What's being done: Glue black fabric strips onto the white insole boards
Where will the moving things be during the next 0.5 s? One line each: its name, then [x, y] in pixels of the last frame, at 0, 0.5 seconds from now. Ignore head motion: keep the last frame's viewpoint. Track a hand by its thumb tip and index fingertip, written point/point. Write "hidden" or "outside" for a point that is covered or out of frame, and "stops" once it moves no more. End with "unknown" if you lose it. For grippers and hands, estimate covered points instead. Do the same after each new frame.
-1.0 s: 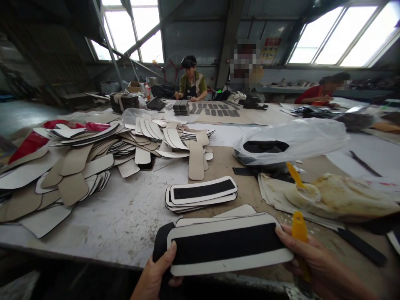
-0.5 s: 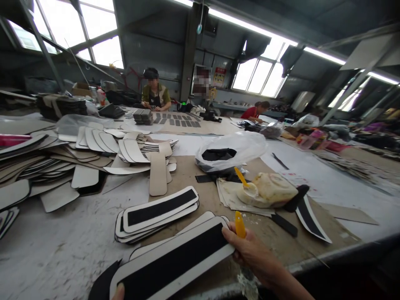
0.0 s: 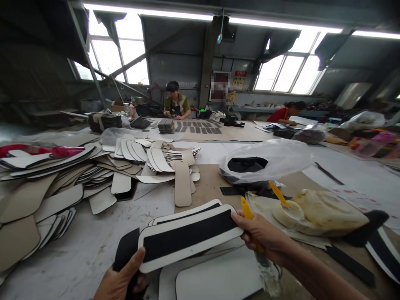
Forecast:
yellow-handled glue brush: [257, 238] [237, 206]
bundle of black fabric strips: [127, 252] [133, 234]
white insole board with black stripe: [189, 236] [191, 223]
left hand: [149, 245]/[141, 264] [155, 230]/[147, 243]
right hand: [230, 212]/[240, 221] [221, 209]/[230, 214]

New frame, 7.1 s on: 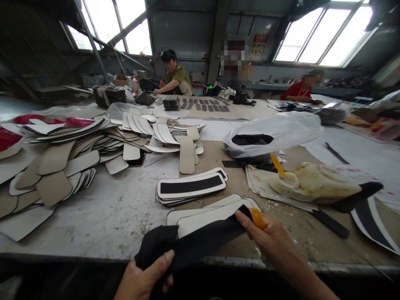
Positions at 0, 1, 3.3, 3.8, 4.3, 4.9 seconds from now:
yellow-handled glue brush: [259, 221] [245, 218] [249, 206] [258, 206] [279, 210] [276, 215]
bundle of black fabric strips: [153, 246] [161, 227] hidden hidden hidden [152, 230]
black fabric strip: [206, 239] [213, 226] [209, 228] [212, 227] [216, 225] [216, 227]
left hand: [175, 248]/[169, 274] [187, 224]/[174, 224] unknown
right hand: [237, 213]/[249, 230] [245, 218]/[245, 216] [246, 208]/[250, 209] [253, 203]/[257, 210] [255, 204]/[264, 216] [250, 213]/[267, 228]

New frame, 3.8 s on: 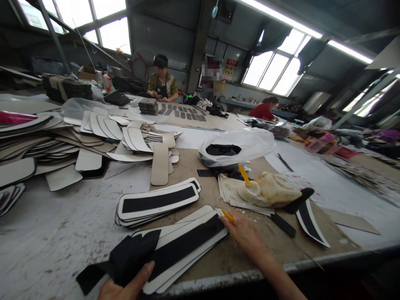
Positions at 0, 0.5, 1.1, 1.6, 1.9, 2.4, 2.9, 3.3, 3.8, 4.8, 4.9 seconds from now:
yellow-handled glue brush: [229, 217] [245, 223] [243, 229] [247, 239] [248, 238] [239, 235] [220, 194] [199, 183] [211, 224] [243, 224] [245, 230]
bundle of black fabric strips: hidden hidden [101, 269] [89, 274] [94, 273] [94, 249] [94, 226] [92, 211] [118, 267] [120, 268] [116, 270]
white insole board: [182, 248] [185, 248] [183, 252] [180, 258] [184, 255] [173, 243] [166, 212] [162, 200] stops
black fabric strip: [184, 247] [184, 247] [181, 252] [179, 258] [182, 256] [173, 242] [166, 211] [162, 200] stops
right hand: [224, 216]/[227, 222] [225, 218]/[233, 229] [220, 230]/[236, 243] [225, 229]/[230, 237] [226, 230]/[231, 238] [224, 213]/[227, 229] [203, 196]/[210, 203] [194, 184]/[202, 188] [216, 207]/[204, 224] [235, 219]/[236, 221] [231, 224]/[231, 225]

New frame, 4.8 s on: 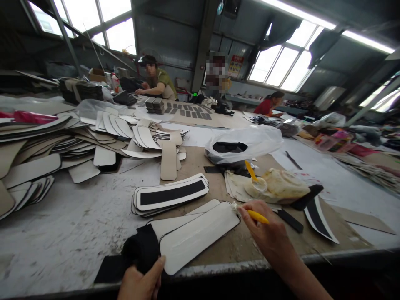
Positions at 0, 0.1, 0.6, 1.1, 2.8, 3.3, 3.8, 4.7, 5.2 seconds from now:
yellow-handled glue brush: [252, 214] [254, 219] [167, 243] [225, 232] [240, 213] [234, 211] [238, 211] [250, 207] [223, 198]
bundle of black fabric strips: [140, 249] [137, 251] [124, 275] hidden hidden hidden [144, 245] [123, 251] [114, 227]
white insole board: [200, 236] [200, 236] [200, 236] [200, 236] [200, 236] [200, 236] [200, 236] [192, 232] [169, 224]
black fabric strip: hidden hidden [137, 253] [177, 249] [198, 236] [197, 237] [199, 233] [192, 231] [169, 223]
left hand: [168, 251]/[158, 286] [161, 253]/[152, 278] [143, 283]/outside unknown
right hand: [244, 210]/[244, 212] [240, 213]/[240, 215] [138, 250]/[157, 256] [204, 219]/[215, 230] [233, 214]/[235, 221] [231, 214]/[233, 220] [234, 213]/[237, 213] [227, 206]/[237, 212] [205, 197]/[214, 206]

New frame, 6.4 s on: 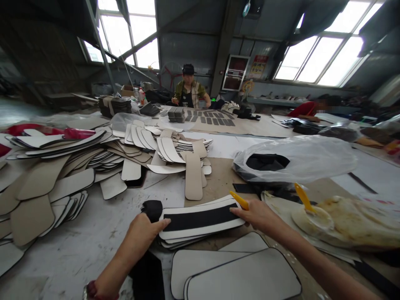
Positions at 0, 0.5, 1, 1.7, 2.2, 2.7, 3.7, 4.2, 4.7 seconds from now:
yellow-handled glue brush: [241, 202] [241, 199] [299, 266] [298, 281] outside outside outside outside [295, 281]
bundle of black fabric strips: [151, 215] [147, 221] outside outside outside outside outside outside outside
left hand: [170, 219]/[152, 230] [165, 218]/[150, 241] outside outside unknown
right hand: [232, 208]/[241, 216] [238, 202]/[246, 206] [299, 244]/[277, 253] [285, 274]/[285, 276] [311, 289]/[312, 288] outside outside outside [267, 276]/[266, 287]

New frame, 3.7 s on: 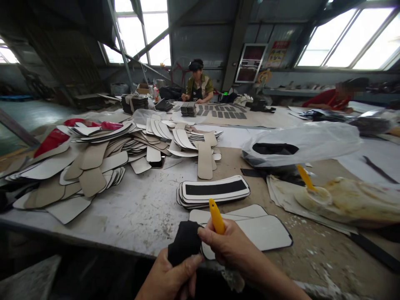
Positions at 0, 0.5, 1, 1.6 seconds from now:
yellow-handled glue brush: [221, 233] [227, 230] [281, 224] [279, 229]
bundle of black fabric strips: [185, 243] [190, 247] [176, 242] [192, 228]
black fabric strip: hidden [204, 236] [222, 240] [239, 235]
left hand: [201, 253]/[195, 289] [209, 258]/[209, 277] [195, 250]/[192, 276] [208, 236]/[195, 241]
right hand: [198, 228]/[210, 238] [207, 229]/[212, 242] [260, 219]/[260, 231] [277, 232]/[279, 236]

